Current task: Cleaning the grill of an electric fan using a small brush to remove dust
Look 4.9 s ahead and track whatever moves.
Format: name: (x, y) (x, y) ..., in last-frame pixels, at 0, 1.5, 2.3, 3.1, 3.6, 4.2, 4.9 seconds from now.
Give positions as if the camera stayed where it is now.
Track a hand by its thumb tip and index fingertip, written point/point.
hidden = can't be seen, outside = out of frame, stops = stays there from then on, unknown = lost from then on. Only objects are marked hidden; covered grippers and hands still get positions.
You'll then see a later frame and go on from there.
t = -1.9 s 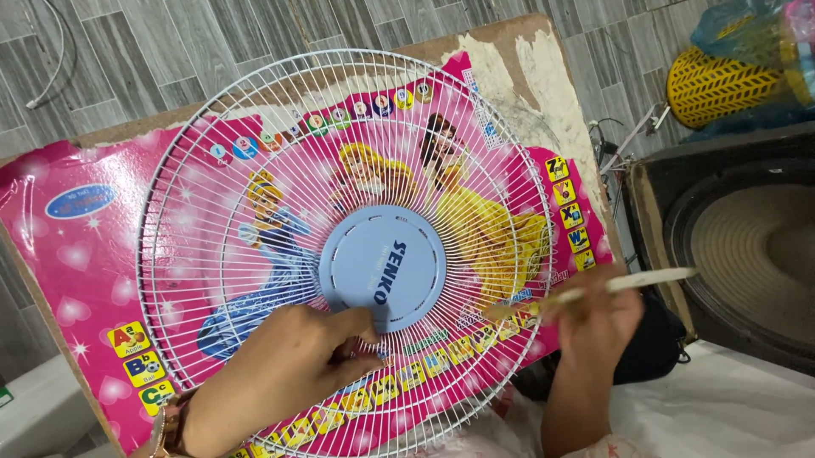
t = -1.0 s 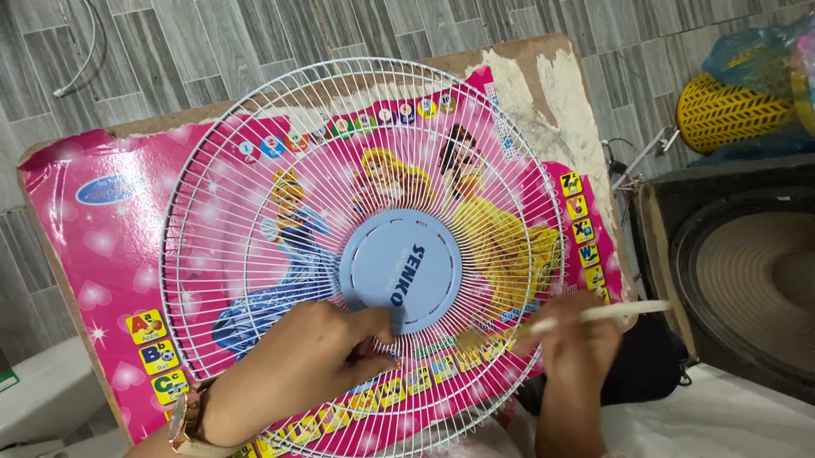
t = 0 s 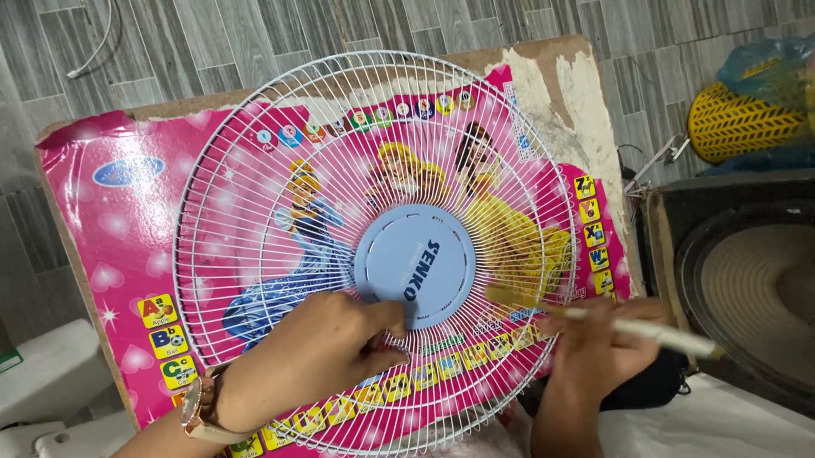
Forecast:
round wire fan grill with blue hub: (411, 265) (411, 260) (411, 260) (411, 260) (411, 260) (393, 261) (393, 267)
small white-handled brush: (601, 321) (524, 390) (572, 367) (567, 372) (616, 300) (560, 320) (518, 422)
left hand: (398, 362)/(390, 344) (406, 345)/(391, 338) (403, 343)/(390, 339) (402, 343)/(391, 335) (407, 368)/(403, 241) (383, 325)/(360, 195) (399, 354)/(397, 341)
right hand: (597, 298)/(621, 311) (512, 390)/(536, 390) (573, 351)/(596, 369) (567, 356)/(585, 371) (655, 352)/(618, 298) (541, 334)/(540, 322) (521, 435)/(513, 419)

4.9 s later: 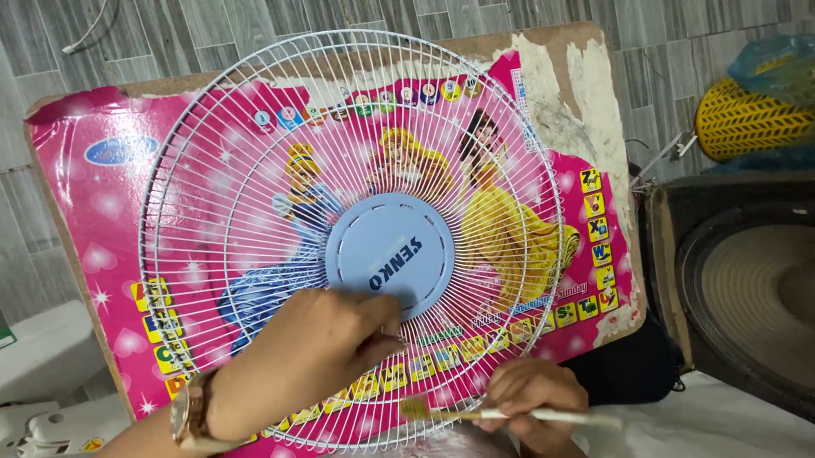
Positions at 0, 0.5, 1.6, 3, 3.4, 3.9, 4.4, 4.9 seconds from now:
round wire fan grill with blue hub: (387, 254) (384, 255) (380, 258) (381, 256) (383, 258) (374, 260) (386, 271) (387, 273)
small white-handled brush: (512, 413) (532, 383) (567, 335) (527, 352) (523, 357) (578, 318) (586, 340) (545, 364)
left hand: (392, 343)/(390, 330) (389, 348)/(376, 340) (389, 348)/(373, 340) (387, 349)/(375, 338) (391, 346)/(374, 340) (400, 322)/(378, 311) (398, 323)/(388, 346) (398, 323)/(390, 338)
right hand: (514, 426)/(507, 411) (518, 368)/(545, 373) (587, 308)/(585, 326) (547, 337)/(531, 336) (537, 344)/(519, 341) (604, 307)/(608, 307) (631, 326)/(603, 337) (570, 347)/(561, 352)

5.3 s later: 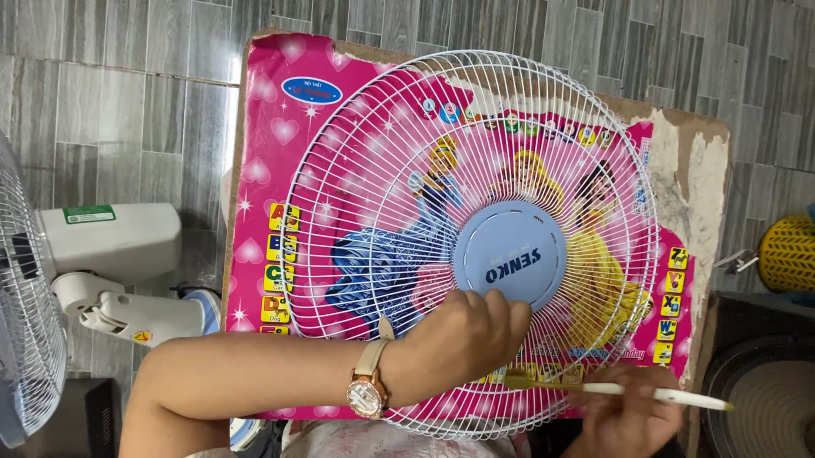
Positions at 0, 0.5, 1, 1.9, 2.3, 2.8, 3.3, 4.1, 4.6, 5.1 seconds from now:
small white-handled brush: (616, 389) (680, 376) (627, 386) (681, 379) (684, 377) (628, 387) (683, 382) (645, 380) (674, 376) (680, 372)
right hand: (647, 381)/(636, 383) (725, 373)/(711, 380) (663, 382)/(643, 382) (735, 381)/(710, 378) (726, 373)/(711, 379) (667, 380)/(651, 384) (734, 377)/(709, 383) (687, 373)/(668, 380) (716, 370)/(706, 376) (734, 388)/(691, 357)

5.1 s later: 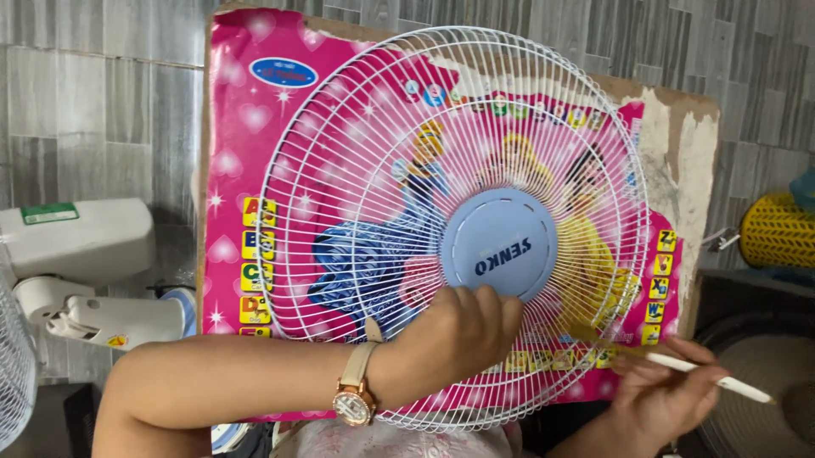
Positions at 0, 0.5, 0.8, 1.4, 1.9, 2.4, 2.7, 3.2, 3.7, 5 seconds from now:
round wire fan grill with blue hub: (497, 244) (498, 237) (491, 238) (491, 240) (493, 241) (493, 240) (495, 240) (493, 237) (493, 248) (487, 262)
small white-handled brush: (671, 363) (638, 368) (659, 358) (629, 330) (624, 349) (636, 339) (633, 346) (594, 371) (599, 340) (564, 358)
left hand: (494, 293)/(482, 314) (497, 290)/(480, 300) (488, 288)/(476, 299) (481, 330)/(489, 308) (476, 330)/(469, 322) (475, 326)/(472, 322) (477, 327)/(471, 321) (475, 324)/(470, 318) (468, 336)/(463, 331) (463, 344)/(460, 339)
right hand: (725, 378)/(682, 347) (651, 368)/(626, 362) (676, 347)/(645, 352) (616, 336)/(635, 317) (617, 345)/(617, 347) (639, 332)/(624, 331) (630, 336)/(612, 334) (591, 366)/(572, 361) (609, 336)/(589, 329) (556, 350)/(546, 356)

